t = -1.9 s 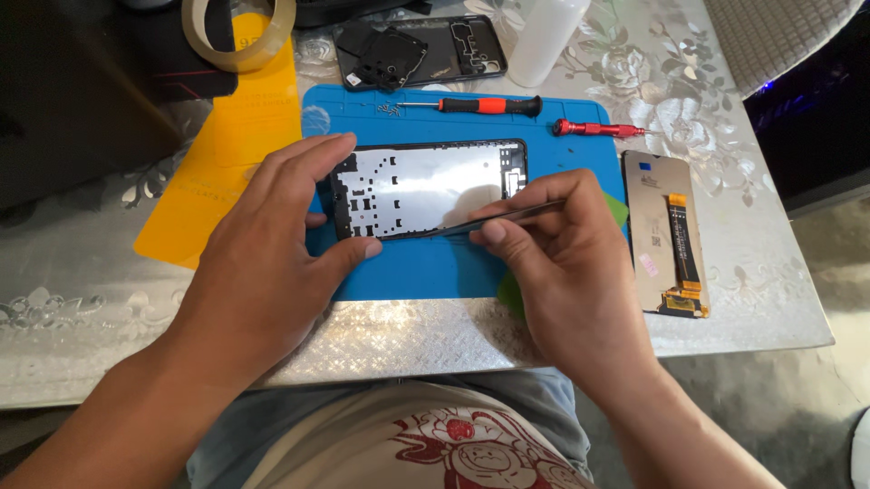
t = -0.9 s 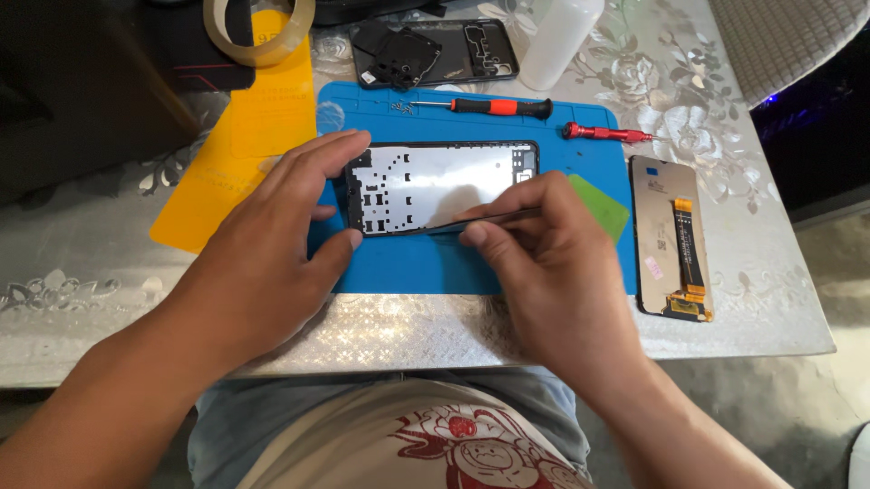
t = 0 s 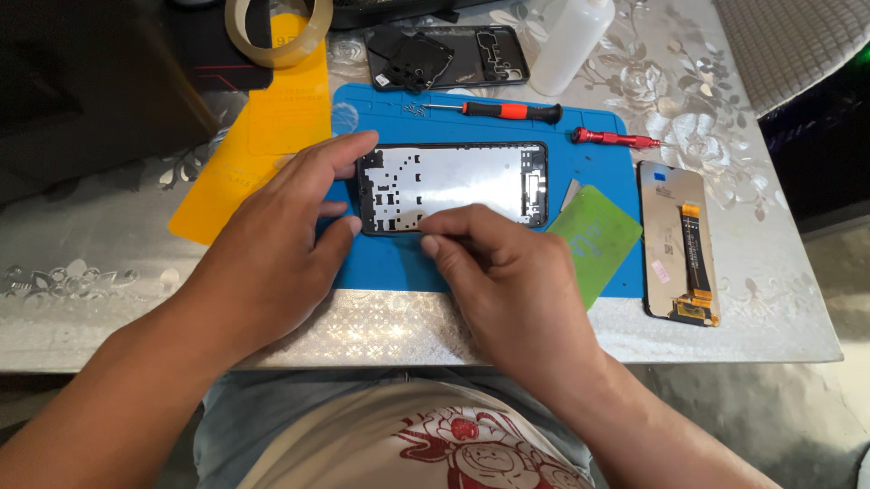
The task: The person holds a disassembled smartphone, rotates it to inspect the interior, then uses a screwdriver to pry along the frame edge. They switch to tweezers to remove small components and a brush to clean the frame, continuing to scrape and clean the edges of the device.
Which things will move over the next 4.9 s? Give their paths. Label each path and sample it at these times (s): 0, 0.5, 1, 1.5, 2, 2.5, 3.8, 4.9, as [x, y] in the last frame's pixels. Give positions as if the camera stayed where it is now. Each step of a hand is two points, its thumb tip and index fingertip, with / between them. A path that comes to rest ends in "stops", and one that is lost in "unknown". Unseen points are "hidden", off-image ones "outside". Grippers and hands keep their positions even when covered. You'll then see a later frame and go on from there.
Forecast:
metal tweezers: [442, 235] [463, 232] [590, 214] [589, 216] [584, 215] [573, 216] [425, 243] [449, 237]
right hand: [433, 245]/[429, 235] [459, 249]/[451, 233] [602, 220]/[590, 213] [603, 220]/[591, 213] [594, 218]/[582, 214] [575, 221]/[560, 216] [432, 260]/[424, 240] [447, 246]/[437, 229]

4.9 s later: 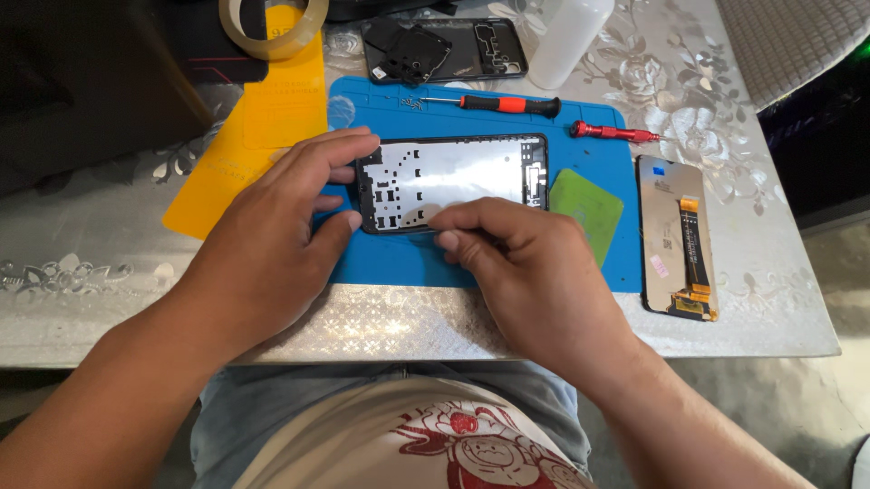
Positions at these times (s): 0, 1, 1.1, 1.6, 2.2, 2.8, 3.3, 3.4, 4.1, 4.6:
metal tweezers: [449, 231] [424, 237] [422, 236] [423, 243] [417, 242] [432, 255] [464, 212] [460, 212] [452, 220] [443, 247]
left hand: [353, 223]/[371, 144] [349, 220]/[366, 144] [350, 218]/[363, 143] [348, 208]/[355, 144] [351, 202]/[352, 151] [351, 201]/[355, 151] [361, 209]/[369, 165] [364, 214]/[371, 171] [364, 216]/[376, 167] [359, 214]/[367, 165]
right hand: [446, 240]/[437, 223] [427, 252]/[420, 229] [427, 253]/[419, 227] [422, 263]/[415, 233] [415, 263]/[409, 232] [437, 270]/[429, 248] [473, 218]/[466, 214] [467, 214]/[461, 211] [456, 226]/[451, 223] [441, 257]/[437, 240]

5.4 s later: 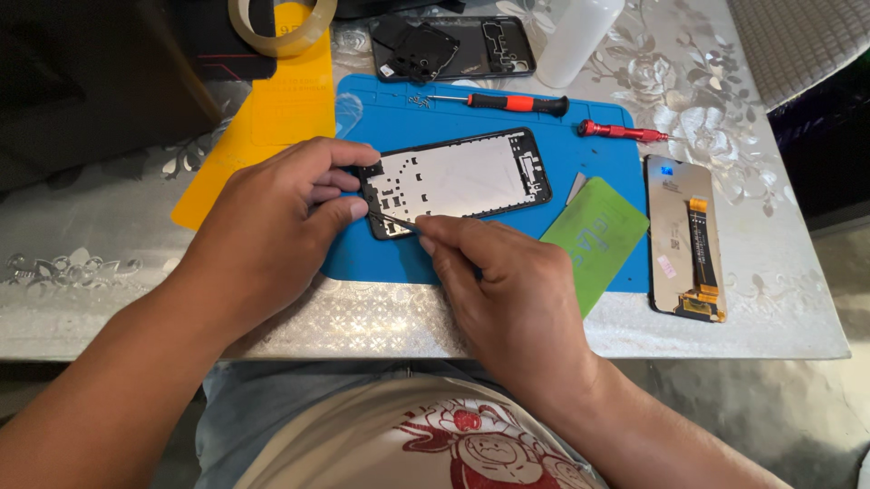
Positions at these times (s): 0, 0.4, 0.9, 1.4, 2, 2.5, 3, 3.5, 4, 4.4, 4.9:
metal tweezers: [432, 235] [445, 243] [470, 224] [458, 215] [467, 206] [451, 213] [448, 220] [441, 206] [425, 188] [444, 178] [466, 148]
left hand: [359, 204]/[369, 157] [359, 204]/[370, 170] [396, 237]/[395, 204] [378, 208]/[370, 212] [359, 225]/[343, 225] [362, 214]/[364, 210] [365, 224]/[362, 228] [344, 232]/[338, 225] [324, 184]/[334, 200] [362, 175]/[370, 191] [374, 143]/[363, 170]
right hand: [430, 246]/[429, 224] [445, 251]/[443, 235] [472, 240]/[466, 224] [473, 229]/[463, 213] [482, 224]/[476, 206] [458, 236]/[448, 211] [456, 240]/[450, 214] [462, 219]/[469, 186] [461, 210]/[471, 190] [473, 195]/[482, 180] [506, 162]/[512, 152]

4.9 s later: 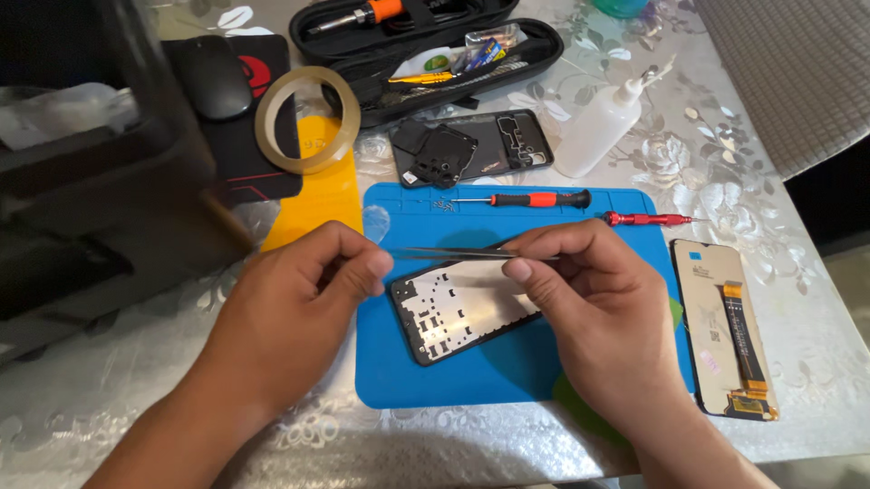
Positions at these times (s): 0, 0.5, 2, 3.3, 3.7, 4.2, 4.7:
metal tweezers: [476, 254] [478, 240] [553, 205] [594, 238] [613, 260] stops
white-handled brush: [419, 62] [419, 62] hidden [537, 208] [528, 295] [618, 269] [635, 258]
left hand: [384, 258]/[374, 279] [399, 248]/[390, 247] [436, 121]/[437, 111] [475, 209]/[473, 185] [462, 302]/[455, 280] [500, 339]/[478, 225] [511, 300]/[491, 242]
right hand: [517, 268]/[522, 256] [523, 259]/[528, 245] [579, 221]/[579, 218] [624, 248]/[630, 231] [599, 275]/[562, 264] [654, 295]/[645, 275] [675, 295]/[657, 276]

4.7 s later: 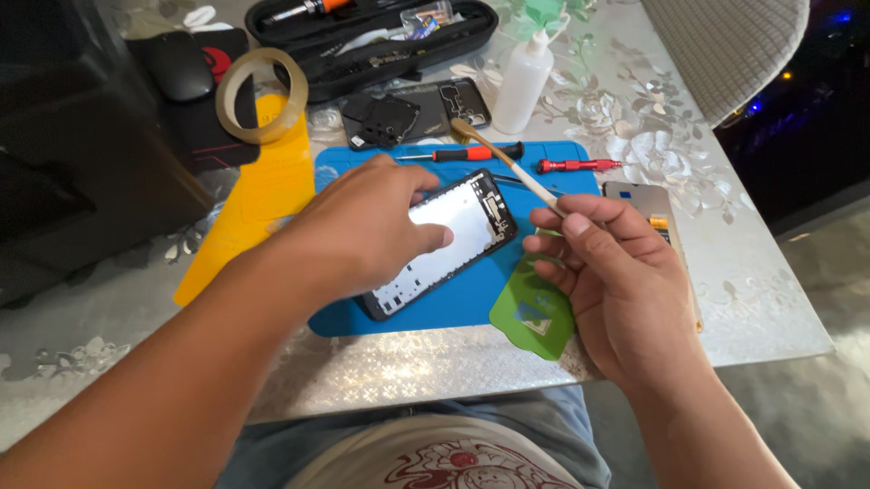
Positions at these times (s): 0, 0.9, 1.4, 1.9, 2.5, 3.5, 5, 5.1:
disassembled smartphone frame: [430, 244] [412, 216] [383, 208] [377, 194] [383, 185] [375, 156] [371, 141] [368, 142]
white-handled brush: [533, 185] [541, 172] [514, 205] [502, 242] [543, 183] [506, 235] [497, 260] [503, 245]
left hand: [445, 242]/[429, 197] [391, 181]/[431, 168] [341, 155]/[419, 169] [333, 144]/[408, 154] [336, 136]/[418, 149] [326, 112]/[401, 122] [314, 96]/[392, 100] [310, 92]/[390, 97]
right hand: [581, 221]/[567, 208] [598, 202]/[579, 187] [537, 236]/[530, 221] [526, 252]/[516, 235] [552, 207]/[545, 189] [528, 248]/[519, 235] [520, 262]/[504, 257] [525, 255]/[509, 248]

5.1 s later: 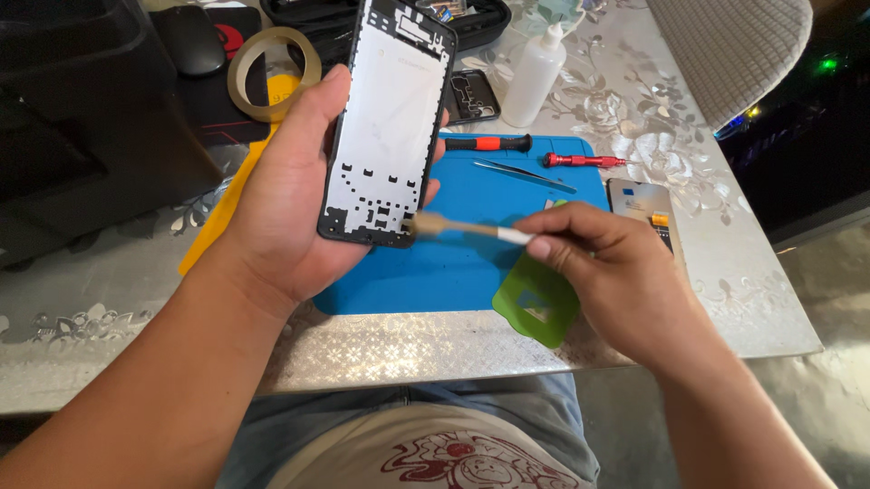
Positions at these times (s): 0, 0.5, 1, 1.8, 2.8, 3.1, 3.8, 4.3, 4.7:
disassembled smartphone frame: [387, 122] [398, 127] [394, 128] [386, 165] [392, 191] [394, 194] [375, 186] stops
metal tweezers: [525, 175] [525, 175] [525, 175] [525, 175] [523, 181] [519, 178] [484, 222] [489, 219] [492, 207]
white-handled brush: [513, 236] [511, 238] [511, 229] [531, 203] [482, 271] stops
green plastic card: [545, 277] [545, 277] [545, 277] [545, 277] [545, 277] [551, 294] [524, 341] stops
left hand: [334, 68]/[411, 78] [345, 72]/[418, 83] [346, 72]/[417, 83] [343, 119]/[413, 133] [354, 148]/[422, 159] [357, 157]/[424, 168] [336, 154]/[400, 160] [330, 149]/[396, 159] [327, 143]/[395, 153]
right hand: [535, 245]/[519, 239] [535, 242]/[520, 232] [535, 238]/[524, 226] [550, 218]/[540, 205] [549, 200]/[536, 187] [548, 200]/[541, 188] [484, 232]/[488, 205] [490, 207]/[493, 184] [466, 226]/[466, 211]

